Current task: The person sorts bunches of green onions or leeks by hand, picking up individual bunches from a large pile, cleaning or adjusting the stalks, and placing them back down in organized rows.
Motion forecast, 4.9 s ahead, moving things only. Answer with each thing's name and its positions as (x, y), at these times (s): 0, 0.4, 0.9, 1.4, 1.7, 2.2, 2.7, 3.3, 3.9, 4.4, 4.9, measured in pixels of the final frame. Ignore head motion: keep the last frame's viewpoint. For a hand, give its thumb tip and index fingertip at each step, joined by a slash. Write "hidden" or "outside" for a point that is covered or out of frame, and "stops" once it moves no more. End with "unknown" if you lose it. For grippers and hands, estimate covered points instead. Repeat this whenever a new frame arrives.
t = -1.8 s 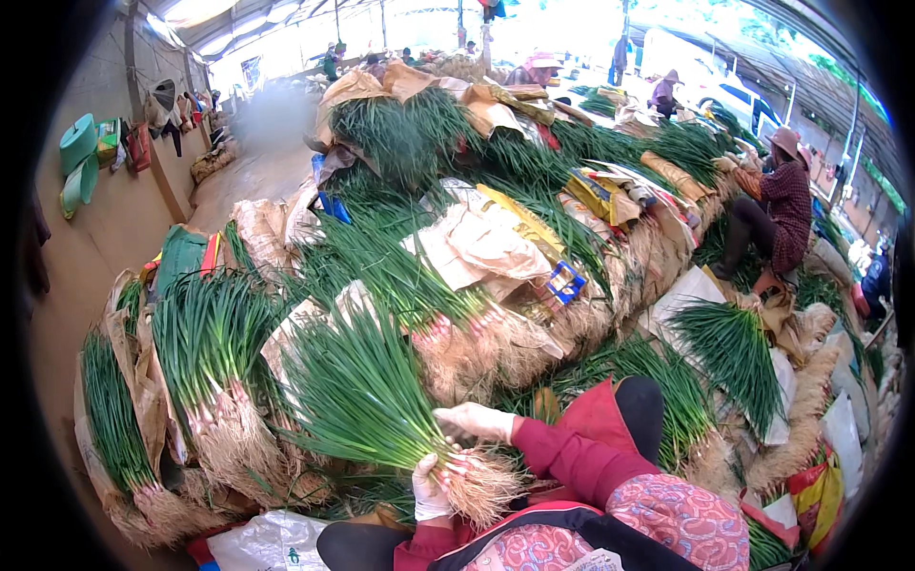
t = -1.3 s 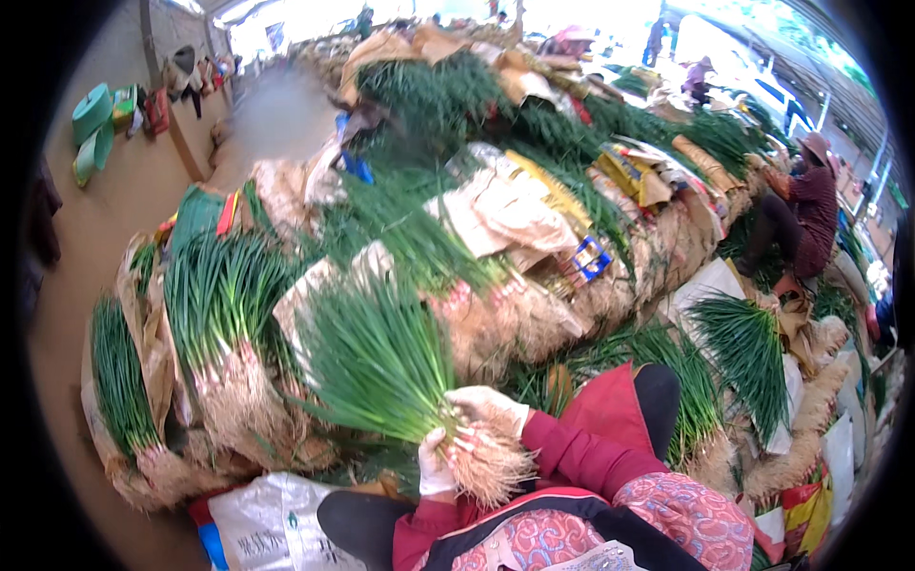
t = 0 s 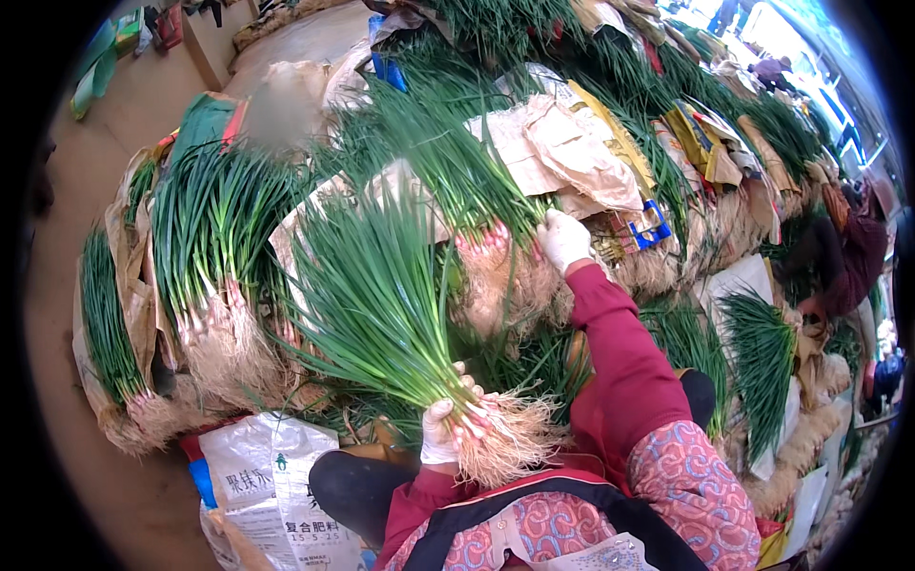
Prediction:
large bunch of green onions: (407, 343) (416, 347) (422, 343) (419, 349) (420, 355) (426, 355) (421, 341) (417, 348) (420, 353) (407, 359) (407, 346)
left hand: (447, 405)/(459, 364) (465, 397)/(474, 364) (469, 405)/(482, 377) (464, 403)/(475, 375) (459, 405)/(479, 388) (467, 414)/(483, 394) (467, 404)/(477, 364) (464, 402)/(478, 367) (465, 405)/(487, 388) (442, 413)/(458, 379) (456, 402)/(478, 370)
right hand: (540, 225)/(546, 225) (495, 374)/(501, 368) (475, 357)/(467, 360) (468, 353)/(467, 366) (485, 385)/(469, 388) (493, 369)/(498, 369) (527, 269)/(537, 270) (527, 318)/(515, 331) (480, 367)/(494, 370) (492, 375)/(499, 378) (526, 251)/(536, 254)

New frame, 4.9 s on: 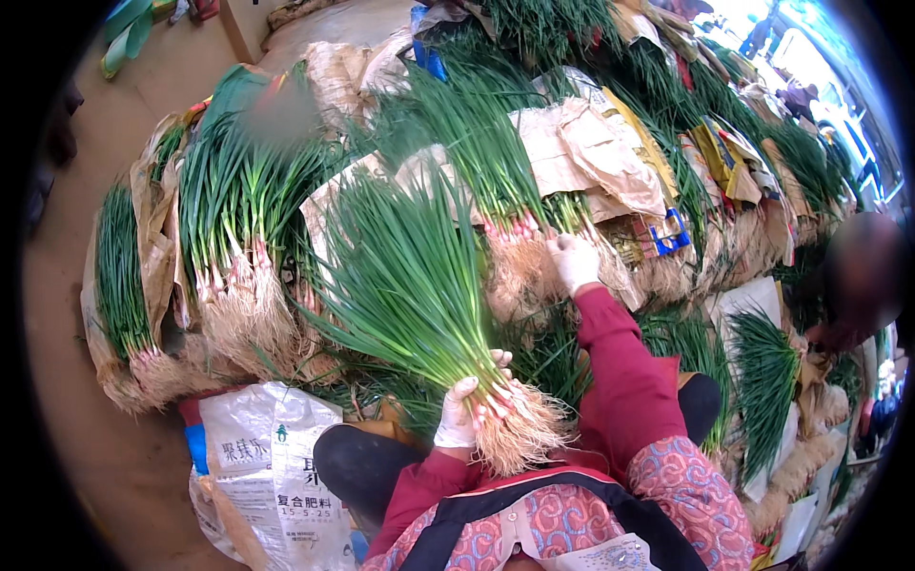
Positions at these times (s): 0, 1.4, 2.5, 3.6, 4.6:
large bunch of green onions: (432, 321) (444, 327) (435, 329) (446, 345) (438, 304)
left hand: (475, 380)/(498, 352) (477, 382)/(500, 350) (485, 384)/(506, 367) (520, 368)/(535, 383) (505, 315)/(510, 316)
right hand: (554, 244)/(562, 248) (548, 292)/(553, 284) (503, 339)/(490, 346) (536, 346)/(529, 318) (559, 483)/(572, 499)

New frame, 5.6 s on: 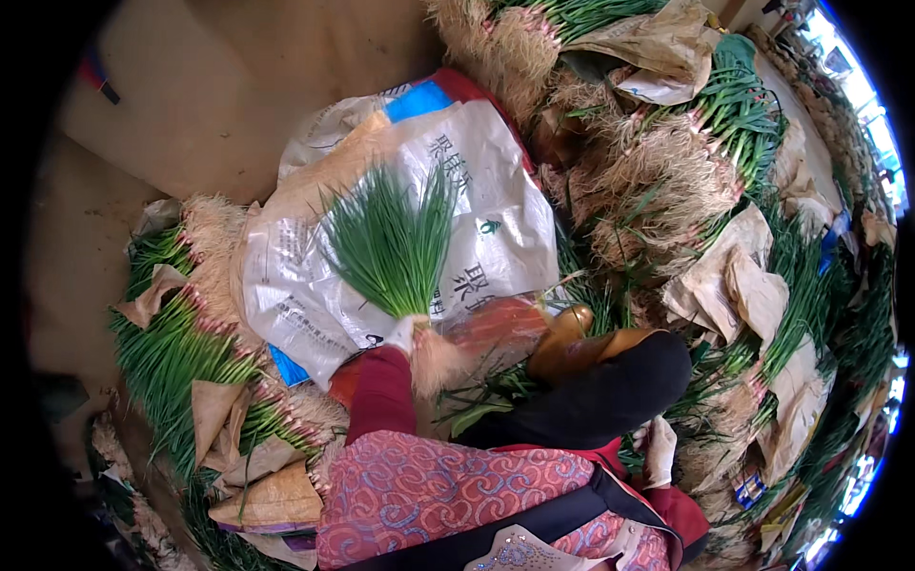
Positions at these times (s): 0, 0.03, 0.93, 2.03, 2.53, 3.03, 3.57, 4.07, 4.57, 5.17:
large bunch of green onions: (400, 274) (396, 276) (406, 252) (414, 246) stops
small bunch of green onions: hidden hidden hidden hidden hidden hidden (763, 392) (742, 380) (765, 369) (731, 343)
left hand: (426, 308)/(429, 316) (425, 320)/(428, 328) (419, 300)/(424, 300) (747, 391)/(755, 377) (718, 414)/(720, 408) (718, 422)/(720, 417) (710, 412)/(709, 411) (703, 406)/(694, 416) (732, 407)/(727, 412) (714, 410)/(714, 414)
right hand: (659, 414)/(643, 424) (658, 414)/(642, 424) (629, 445)/(630, 450) (704, 412)/(716, 410) (733, 368)/(758, 378) (757, 415)/(778, 412) (723, 432)/(725, 426) (712, 401)/(701, 404) (686, 418)/(684, 420) (736, 416)/(732, 419)

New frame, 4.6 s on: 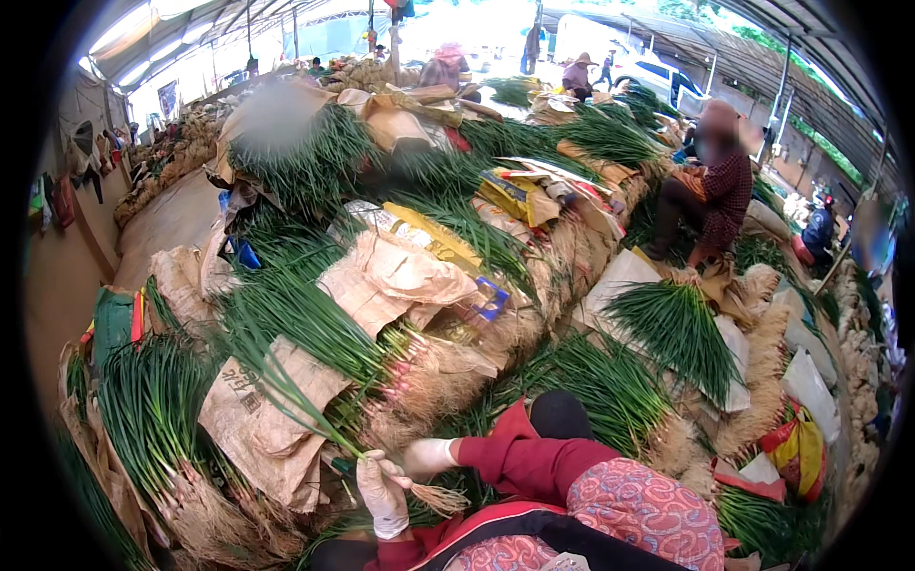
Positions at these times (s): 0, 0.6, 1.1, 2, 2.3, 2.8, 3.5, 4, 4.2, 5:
small bunch of green onions: (323, 424) (319, 453) (339, 452) (350, 446) (328, 446) (302, 457) (315, 454) (320, 448) (311, 447) (348, 453)
left hand: (369, 460)/(380, 454) (386, 457)/(394, 443) (396, 453)/(399, 447) (385, 464)/(398, 468) (366, 466)/(375, 462) (366, 461)/(366, 443) (385, 465)/(387, 451) (384, 458)/(383, 444) (375, 460)/(375, 447) (407, 461)/(409, 454)
right hand: (409, 467)/(414, 463) (401, 381)/(408, 379) (398, 447)/(408, 451) (391, 440)/(393, 448) (409, 443)/(414, 442) (397, 388)/(401, 381) (394, 383)/(397, 376) (396, 369)/(404, 371) (388, 371)/(394, 377) (424, 484)/(429, 478)

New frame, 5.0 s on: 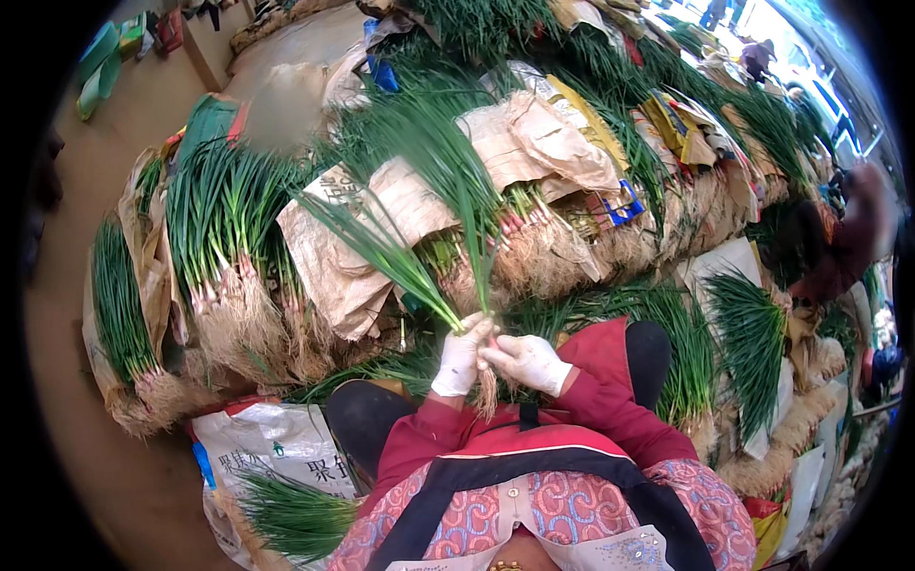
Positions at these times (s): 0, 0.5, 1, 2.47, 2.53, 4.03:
left hand: (486, 321)/(489, 315) (489, 331)/(493, 323) (475, 324)/(483, 316) (471, 314)/(476, 303) (471, 314)/(477, 302) (469, 319)/(469, 304)
right hand: (491, 351)/(496, 348) (500, 305)/(486, 309) (506, 316)/(514, 319) (498, 249)/(506, 253) (497, 251)/(505, 253) (489, 254)/(500, 254)

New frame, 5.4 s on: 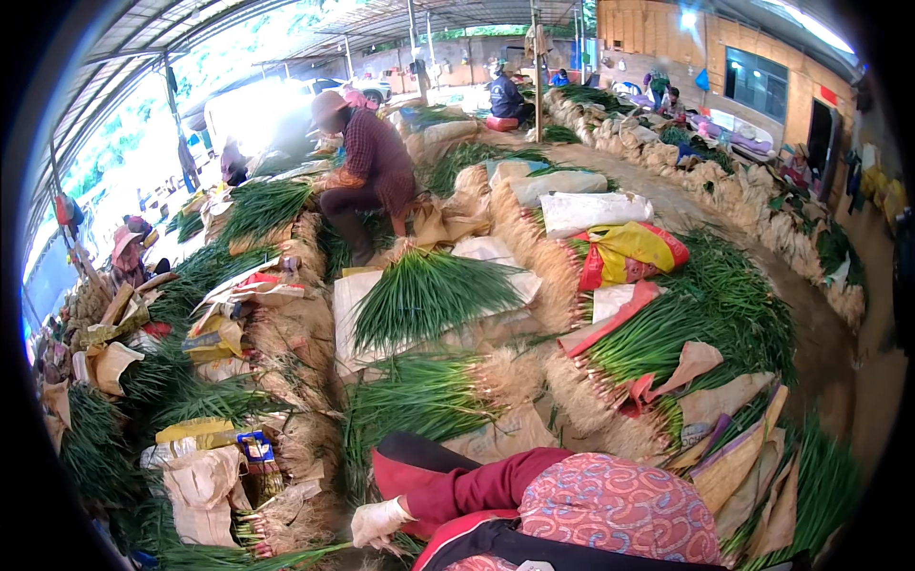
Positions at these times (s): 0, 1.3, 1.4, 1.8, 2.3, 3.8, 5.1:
small bunch of green onions: (279, 558) outside outside outside outside outside outside
left hand: (327, 557)/(316, 553) outside outside outside outside outside outside
right hand: (357, 545)/(367, 547) outside outside outside outside outside outside

